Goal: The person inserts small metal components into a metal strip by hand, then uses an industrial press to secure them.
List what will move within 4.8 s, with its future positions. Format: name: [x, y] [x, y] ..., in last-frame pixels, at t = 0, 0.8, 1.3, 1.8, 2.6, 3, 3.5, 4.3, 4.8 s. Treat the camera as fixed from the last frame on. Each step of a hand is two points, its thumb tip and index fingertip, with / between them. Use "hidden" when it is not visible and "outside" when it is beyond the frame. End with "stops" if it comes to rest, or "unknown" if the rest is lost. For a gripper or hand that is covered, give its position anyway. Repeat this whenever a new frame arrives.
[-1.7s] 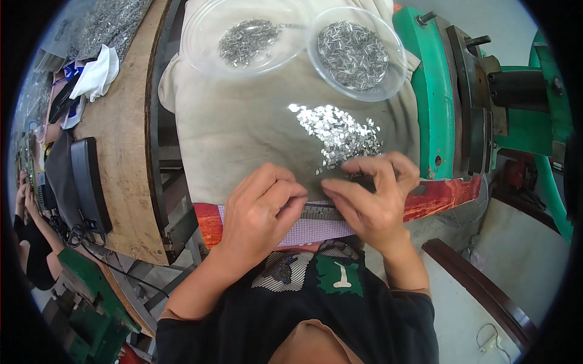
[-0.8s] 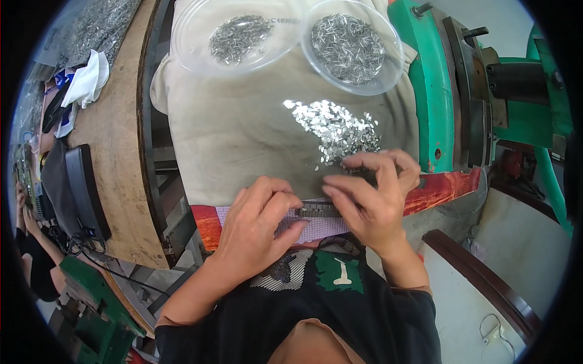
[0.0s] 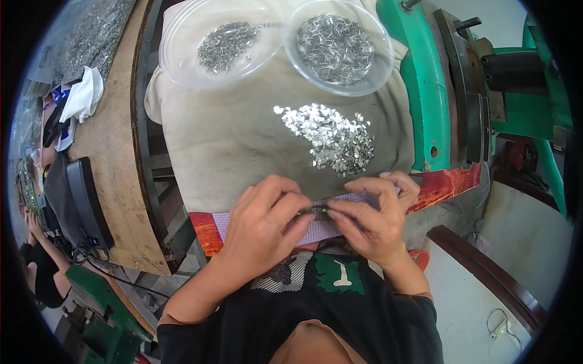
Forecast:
left hand: [304, 217]/[303, 206] [301, 175]/[304, 165] [295, 225]/[299, 215] [299, 224]/[301, 214] [292, 230]/[293, 211] [312, 227]/[312, 213] [292, 228]/[291, 214] [302, 219]/[302, 209] [312, 177]/[316, 169]
right hand: [334, 216]/[335, 208] [341, 213]/[343, 207] [342, 224]/[342, 215] [340, 223]/[341, 214] [343, 183]/[346, 179] [337, 186]/[344, 184] [339, 195]/[344, 190] [338, 189]/[339, 180] [346, 194]/[348, 187]

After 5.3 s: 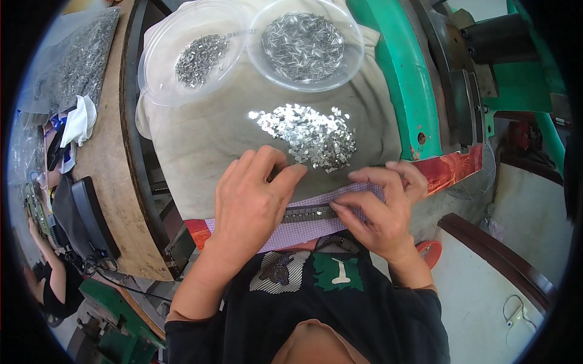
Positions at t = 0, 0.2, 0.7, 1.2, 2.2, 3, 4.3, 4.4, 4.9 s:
dark slotted metal strip: [305, 215] [304, 214] [305, 214] [305, 214] [305, 214] [334, 209] [305, 214] stops
left hand: [286, 185]/[297, 169] [291, 177]/[299, 164] [282, 188]/[282, 180] [274, 190]/[274, 179] [260, 198]/[257, 193] [320, 223]/[325, 215] [257, 181]/[255, 171] [248, 188]/[248, 178] [286, 219]/[287, 209]
right hand: [338, 208]/[343, 203] [334, 218]/[337, 213] [330, 173]/[330, 168] [333, 199]/[336, 194] [331, 203]/[333, 197] [350, 201]/[353, 194] [324, 188]/[320, 181] [311, 187]/[304, 181] [320, 181]/[321, 174]

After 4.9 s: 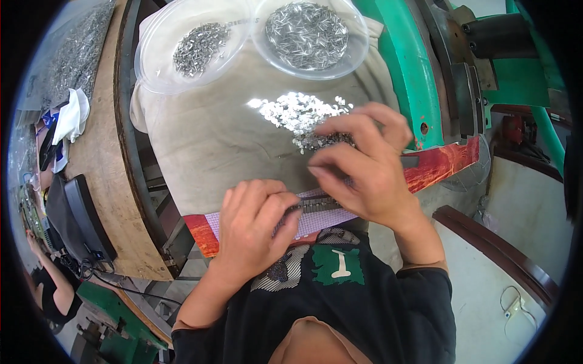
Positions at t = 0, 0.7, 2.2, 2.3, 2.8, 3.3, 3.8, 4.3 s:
dark slotted metal strip: [308, 206] [325, 203] [306, 195] [300, 190] [290, 193] [293, 193] [305, 185] [302, 187]
left hand: [289, 212]/[291, 201] [315, 216]/[315, 205] [279, 215]/[277, 196] [275, 209]/[274, 190] [273, 213]/[263, 196] [264, 213]/[252, 193] [282, 205]/[267, 184] [279, 211]/[263, 189]
right hand: [323, 171]/[325, 164] [347, 209]/[348, 199] [333, 202]/[337, 184] [328, 196]/[329, 179] [315, 203]/[303, 196] [342, 194]/[341, 184] [351, 186]/[346, 181] [346, 189]/[341, 182]

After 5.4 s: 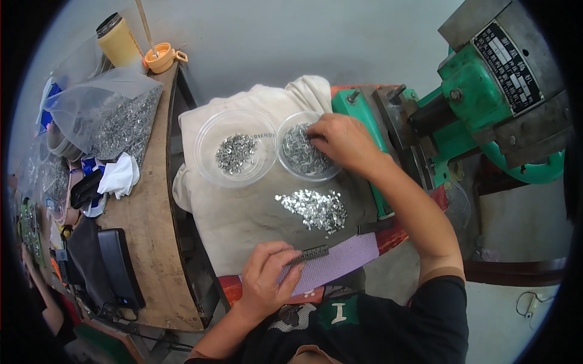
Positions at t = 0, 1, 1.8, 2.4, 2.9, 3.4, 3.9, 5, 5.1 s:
dark slotted metal strip: [303, 256] [299, 256] [299, 256] [299, 256] [299, 256] [299, 256] [291, 260] [285, 263] [284, 263]
small bunch of metal pins: hidden [307, 127] [321, 134] [325, 133] hidden hidden hidden hidden hidden
left hand: [300, 265]/[295, 254] [292, 185]/[294, 174] [314, 134]/[311, 132] [324, 136]/[324, 128] [332, 162]/[332, 144] [271, 237]/[271, 232] [272, 272]/[269, 264] [281, 276]/[271, 262] [282, 275]/[273, 263]
right hand: [315, 140]/[311, 133] [312, 134]/[310, 127] [328, 131]/[317, 136] [330, 128]/[318, 130] [321, 143]/[323, 138] [311, 217]/[312, 212] [293, 246]/[293, 240] [285, 257]/[287, 251] [285, 259]/[287, 252]

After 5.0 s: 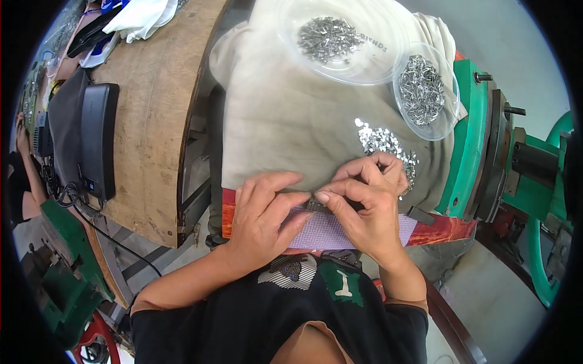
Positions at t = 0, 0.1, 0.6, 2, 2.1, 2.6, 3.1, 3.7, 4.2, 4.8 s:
dark slotted metal strip: [314, 204] [314, 203] [316, 203] [319, 203] [316, 203] [324, 204] [323, 204] [329, 205] stops
right hand: [321, 199]/[327, 192] [321, 201]/[326, 193] [321, 205]/[327, 193] [328, 208]/[338, 196] [325, 207]/[335, 195] [339, 211]/[347, 200] [341, 212]/[350, 201] [354, 213]/[363, 202] [357, 215]/[365, 205] [360, 216]/[368, 206]

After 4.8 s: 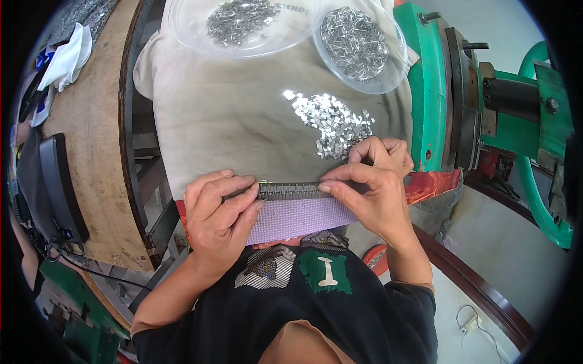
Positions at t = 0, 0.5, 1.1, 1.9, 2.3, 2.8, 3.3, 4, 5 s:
dark slotted metal strip: [291, 190] [295, 191] [302, 192] [302, 192] [302, 192] [273, 195] [278, 195] [301, 192] [303, 193]
left hand: [255, 206]/[255, 188] [251, 207]/[252, 189] [263, 209]/[264, 192] [263, 208]/[259, 198] [263, 207]/[258, 198] [266, 208]/[261, 203] [267, 208]/[260, 204] [264, 211]/[266, 200] [258, 207]/[262, 198]
right hand: [324, 193]/[330, 181] [342, 187]/[346, 179] [365, 110]/[370, 99] [324, 171]/[331, 161] [355, 92]/[360, 85] [282, 196]/[287, 182] [287, 193]/[291, 180] [345, 101]/[351, 90] [342, 114]/[347, 105]

